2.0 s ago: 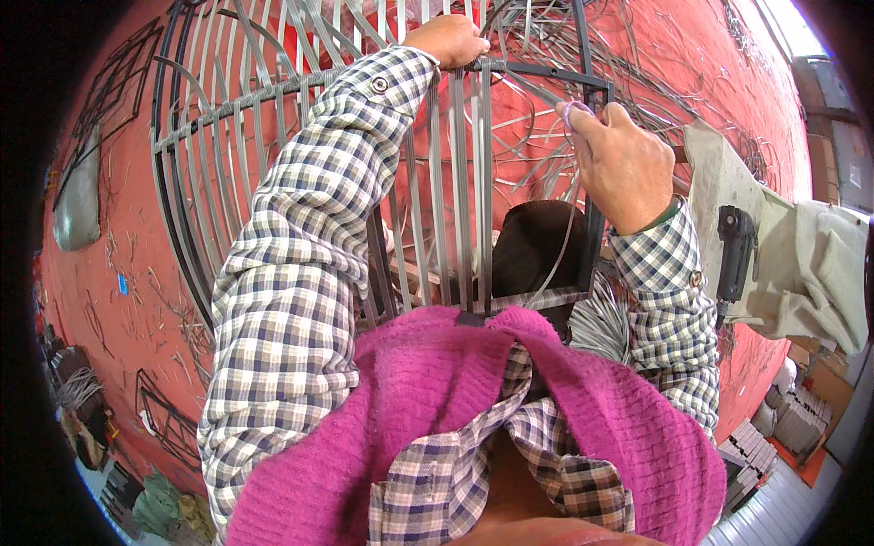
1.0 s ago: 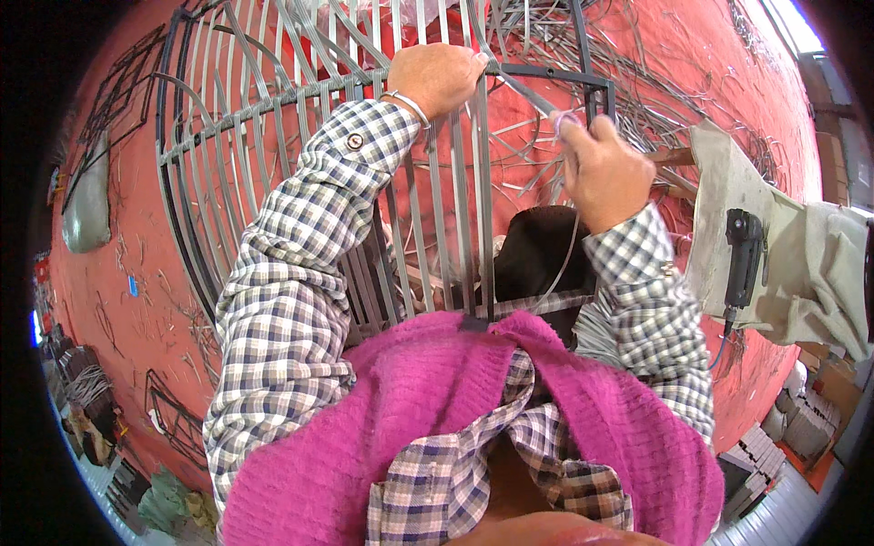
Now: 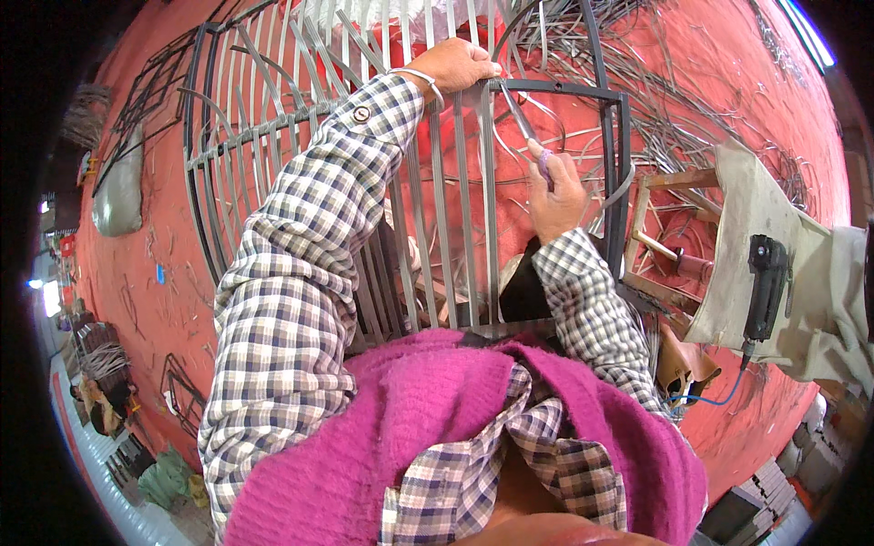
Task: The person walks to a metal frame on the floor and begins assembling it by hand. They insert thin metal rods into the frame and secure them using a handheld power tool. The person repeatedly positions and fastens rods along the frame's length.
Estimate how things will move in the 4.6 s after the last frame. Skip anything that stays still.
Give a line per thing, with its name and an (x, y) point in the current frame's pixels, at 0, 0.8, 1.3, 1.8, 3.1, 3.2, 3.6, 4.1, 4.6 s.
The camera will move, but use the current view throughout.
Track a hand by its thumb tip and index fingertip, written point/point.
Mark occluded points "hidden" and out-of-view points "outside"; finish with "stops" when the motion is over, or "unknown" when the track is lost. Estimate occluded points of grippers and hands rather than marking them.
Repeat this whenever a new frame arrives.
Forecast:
small purple-handled tool: (542, 161) (531, 140) (526, 112) (710, 279) hidden hidden hidden hidden hidden
grey plastic rattan strip: (515, 109) (503, 106) (493, 40) (523, 41) (497, 35) (517, 56) (514, 96) (522, 68) (529, 49)
left hand: (502, 71)/(490, 82) (495, 68)/(484, 75) (492, 66)/(479, 76) (519, 64)/(514, 69) (520, 100)/(519, 78) (521, 101)/(520, 82) (515, 100)/(508, 89) (521, 90)/(517, 73) (526, 64)/(518, 70)
right hand: (534, 166)/(534, 145) (501, 140)/(519, 144) (510, 104)/(512, 110) (698, 276)/(702, 279) (505, 54)/(496, 45) (548, 36)/(542, 35) (507, 112)/(504, 119) (531, 45)/(520, 68) (544, 44)/(529, 68)

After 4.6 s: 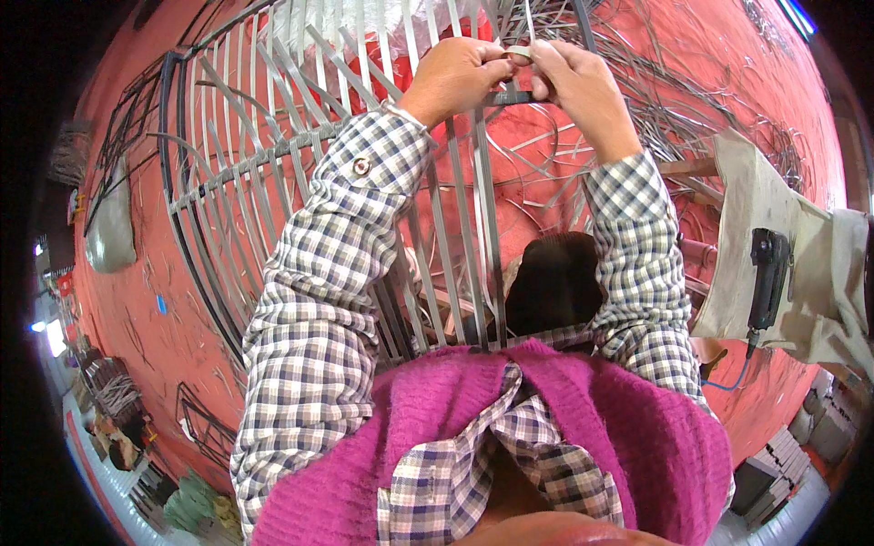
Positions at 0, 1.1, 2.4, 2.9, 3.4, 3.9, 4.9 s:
metal frame with grey woven slats: (407, 167) (403, 167) (393, 173) (386, 177) (397, 172) (409, 174) (412, 178)
black pneumatic staple gun: (767, 274) (767, 274) (768, 253) (769, 240) (705, 197) (583, 138) (585, 142)
grey plastic rattan strip: (518, 53) (503, 88) (492, 87) (482, 83) (500, 87) (521, 94) (525, 94)
left hand: (516, 68)/(507, 74) (497, 58)/(484, 72) (499, 75)/(479, 79) (492, 68)/(462, 76) (509, 71)/(480, 78) (529, 76)/(506, 79) (525, 78)/(509, 77)
right hand: (534, 48)/(519, 73) (495, 104)/(481, 92) (768, 272)/(777, 266) (759, 263)/(776, 253) (700, 227)/(697, 215) (611, 165)/(618, 172) (618, 164)/(627, 174)

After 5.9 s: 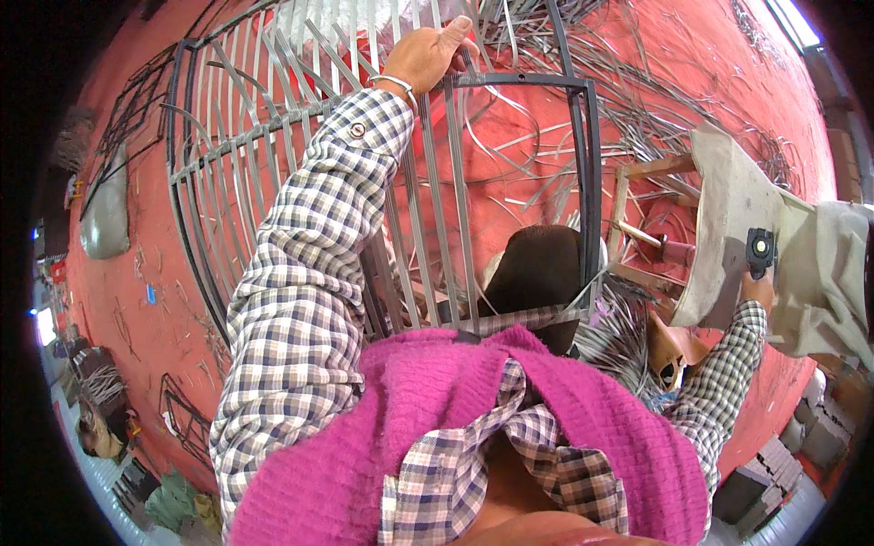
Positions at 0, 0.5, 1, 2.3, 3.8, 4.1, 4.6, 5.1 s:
metal frame with grey woven slats: (389, 150) (393, 148) (392, 109) (357, 94) (355, 105) (349, 98) (348, 108) (345, 107)
black pneumatic staple gun: (759, 255) (759, 269) (767, 278) stops
left hand: (468, 23)/(472, 57) (490, 73)/(461, 97) (555, 117)/(507, 103) unknown
right hand: (746, 266)/(762, 267) (736, 261)/(754, 247) (658, 112)/(652, 98) unknown

